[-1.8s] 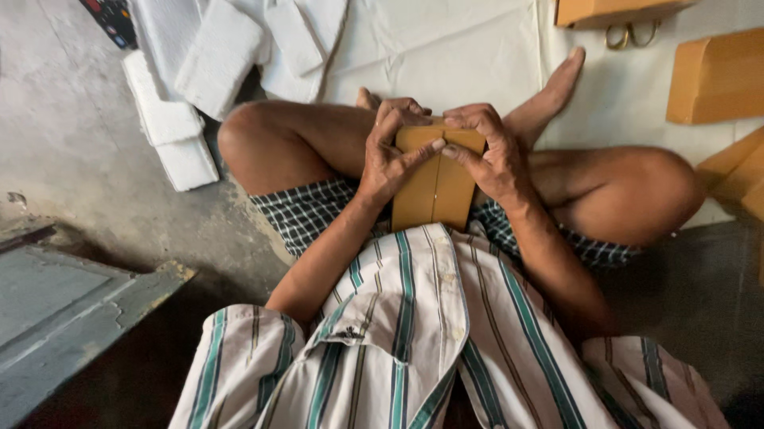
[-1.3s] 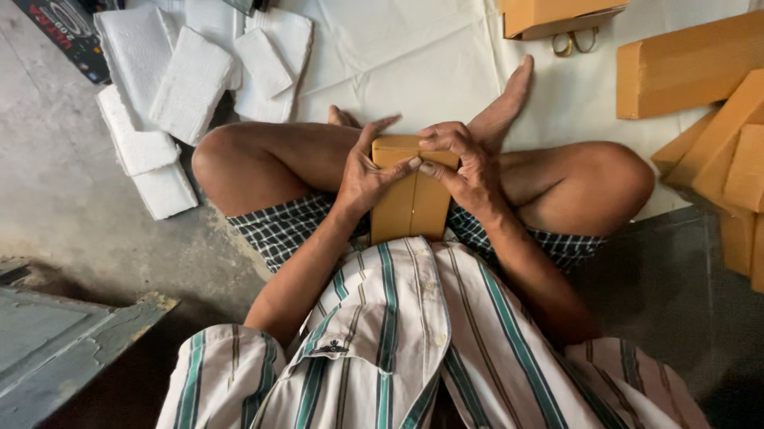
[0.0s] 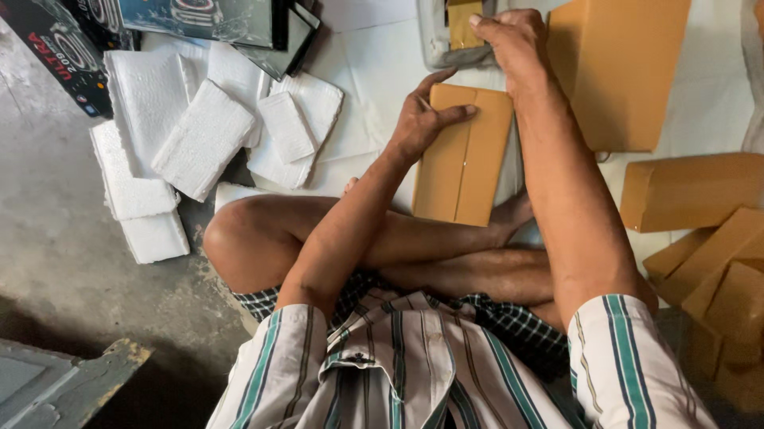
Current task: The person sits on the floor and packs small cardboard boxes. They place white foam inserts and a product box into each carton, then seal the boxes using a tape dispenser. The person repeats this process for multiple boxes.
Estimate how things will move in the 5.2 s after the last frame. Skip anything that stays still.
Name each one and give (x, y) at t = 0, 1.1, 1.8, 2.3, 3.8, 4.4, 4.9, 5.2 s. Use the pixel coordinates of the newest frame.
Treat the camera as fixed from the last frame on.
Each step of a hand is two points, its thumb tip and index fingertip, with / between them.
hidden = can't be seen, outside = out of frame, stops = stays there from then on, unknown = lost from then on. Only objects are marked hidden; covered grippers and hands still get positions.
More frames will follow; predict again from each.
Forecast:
small brown cardboard box: (463, 155) (471, 147) (468, 144) (469, 141) (469, 142) (450, 150) (431, 164) (436, 160)
left hand: (470, 109)/(455, 69) (464, 108)/(449, 69) (465, 108)/(450, 69) (466, 108)/(452, 70) (442, 79)/(447, 69) (361, 51)/(438, 57) (439, 174)/(417, 126) (442, 178)/(422, 130)
right hand: (477, 22)/(483, 36) (488, 76)/(511, 62) (487, 83)/(509, 72) (481, 90)/(514, 91) (463, 100)/(471, 75) (446, 145)/(479, 110) (463, 155)/(467, 128) (424, 132)/(438, 129)

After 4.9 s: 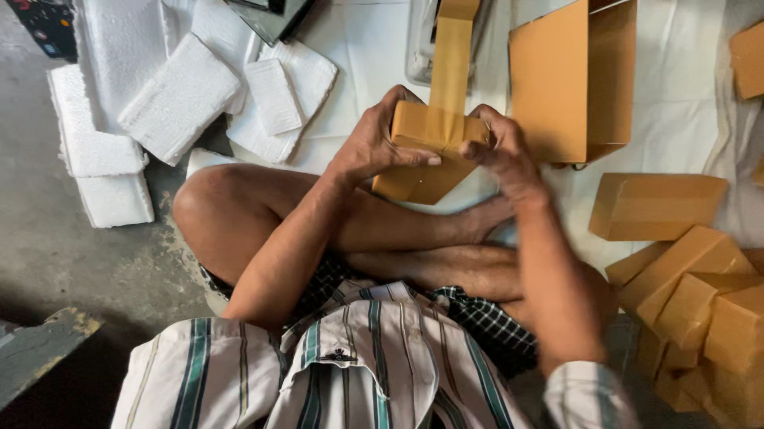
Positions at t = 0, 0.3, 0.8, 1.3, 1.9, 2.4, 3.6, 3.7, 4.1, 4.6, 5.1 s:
small brown cardboard box: (430, 150) (436, 146) (436, 151) (436, 150) (433, 153) (437, 163) (427, 124) stops
left hand: (438, 160)/(420, 110) (442, 164)/(426, 115) (441, 169)/(425, 122) (442, 169)/(426, 121) (440, 160)/(424, 117) (355, 67)/(431, 104) (403, 122)/(390, 66) (410, 125)/(388, 65) (402, 54)/(402, 62) (416, 43)/(428, 61) (403, 35)/(427, 60)
right hand: (465, 144)/(465, 119) (429, 116)/(437, 117) (450, 128)/(444, 125) (434, 135)/(445, 137) (481, 175)/(479, 145) (444, 182)/(455, 139) (495, 134)/(483, 95) (464, 113)/(465, 95) (454, 122)/(460, 88) (458, 133)/(468, 95) (463, 128)/(468, 94)

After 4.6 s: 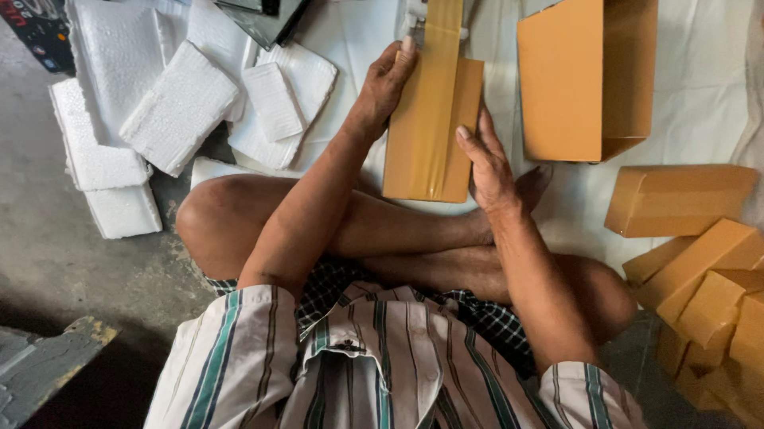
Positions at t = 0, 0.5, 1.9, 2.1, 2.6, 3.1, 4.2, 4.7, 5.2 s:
left hand: (411, 43)/(427, 60) (398, 36)/(426, 58) (427, 60)/(427, 64) (426, 60)/(426, 65) (414, 47)/(419, 71) (419, 53)/(426, 72) (419, 44)/(423, 74) (413, 45)/(428, 65) (412, 47)/(428, 67)
right hand: (460, 131)/(470, 91) (464, 126)/(470, 90) (424, 122)/(521, 46) (431, 67)/(524, 19) (412, 182)/(504, 106) (418, 103)/(527, 44) (408, 192)/(440, 151) (413, 155)/(434, 130) (431, 93)/(440, 86)

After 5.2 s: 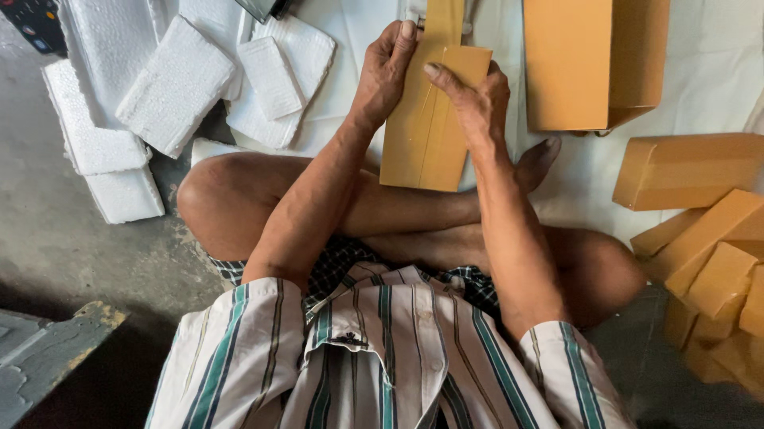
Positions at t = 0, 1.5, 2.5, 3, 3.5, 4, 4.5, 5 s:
small brown cardboard box: (433, 117) (437, 112) (434, 93) (434, 93) (432, 102) (431, 108) (417, 119) (437, 90)
left hand: (410, 22)/(427, 44) (387, 6)/(435, 27) (452, 78)/(422, 40) (455, 82)/(425, 40) (396, 35)/(426, 45) outside (423, 132)/(403, 76) (436, 123)/(415, 62)
right hand: (430, 73)/(441, 64) (431, 68)/(441, 47) (438, 38)/(452, 59) (439, 7)/(455, 44) (450, 105)/(462, 59) (438, 128)/(465, 81) (445, 101)/(447, 89) (521, 32)/(466, 60)

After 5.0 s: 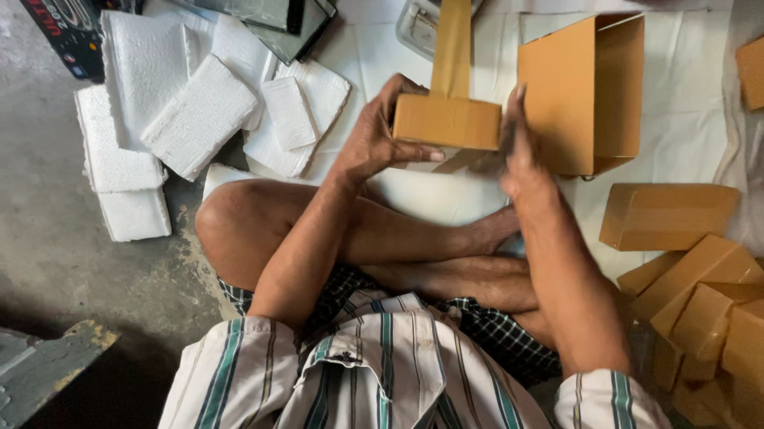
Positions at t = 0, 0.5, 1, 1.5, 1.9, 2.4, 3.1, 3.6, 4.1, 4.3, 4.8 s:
small brown cardboard box: (445, 131) (456, 133) (466, 136) (460, 133) (462, 127) (454, 141) (466, 140) (454, 161) (449, 176) (447, 181) (434, 184)
left hand: (444, 160)/(426, 106) (449, 113)/(435, 114) (488, 142)/(435, 113) (473, 111)/(435, 107) (477, 108)/(438, 110) (437, 90)/(427, 93) (452, 58)/(426, 31) (439, 120)/(434, 100) (450, 97)/(458, 89) (435, 102)/(433, 94) (434, 121)/(429, 126)
right hand: (519, 86)/(470, 107) (497, 113)/(451, 120) (494, 106)/(453, 116) (467, 166)/(506, 140) (457, 157)/(477, 124) (488, 119)/(451, 131) (494, 114)/(483, 128) (490, 131)/(473, 138) (477, 162)/(467, 133) (478, 169)/(476, 133) (473, 172)/(475, 141)

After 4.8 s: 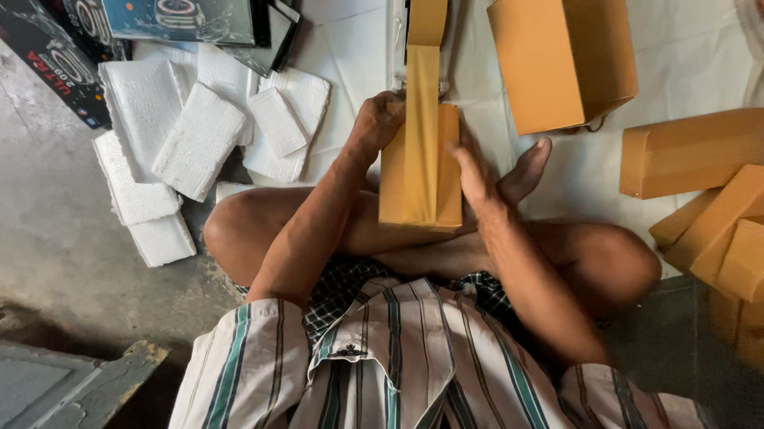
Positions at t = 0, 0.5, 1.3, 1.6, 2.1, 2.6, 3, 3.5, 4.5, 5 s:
left hand: (409, 105)/(408, 111) (402, 110)/(416, 109) (384, 88)/(408, 105) (385, 80)/(418, 105) (375, 70)/(421, 108) (371, 71)/(420, 110) (370, 70)/(421, 112) (395, 72)/(419, 107) (432, 111)/(423, 116) (429, 109)/(423, 116)
right hand: (454, 146)/(454, 115) (449, 154)/(448, 127) (449, 150)/(454, 118) (452, 147)/(455, 117) (457, 146)/(457, 114) (458, 150)/(461, 114) (458, 150)/(460, 114) (458, 151)/(462, 114) (416, 228)/(479, 139) (409, 160)/(496, 73)

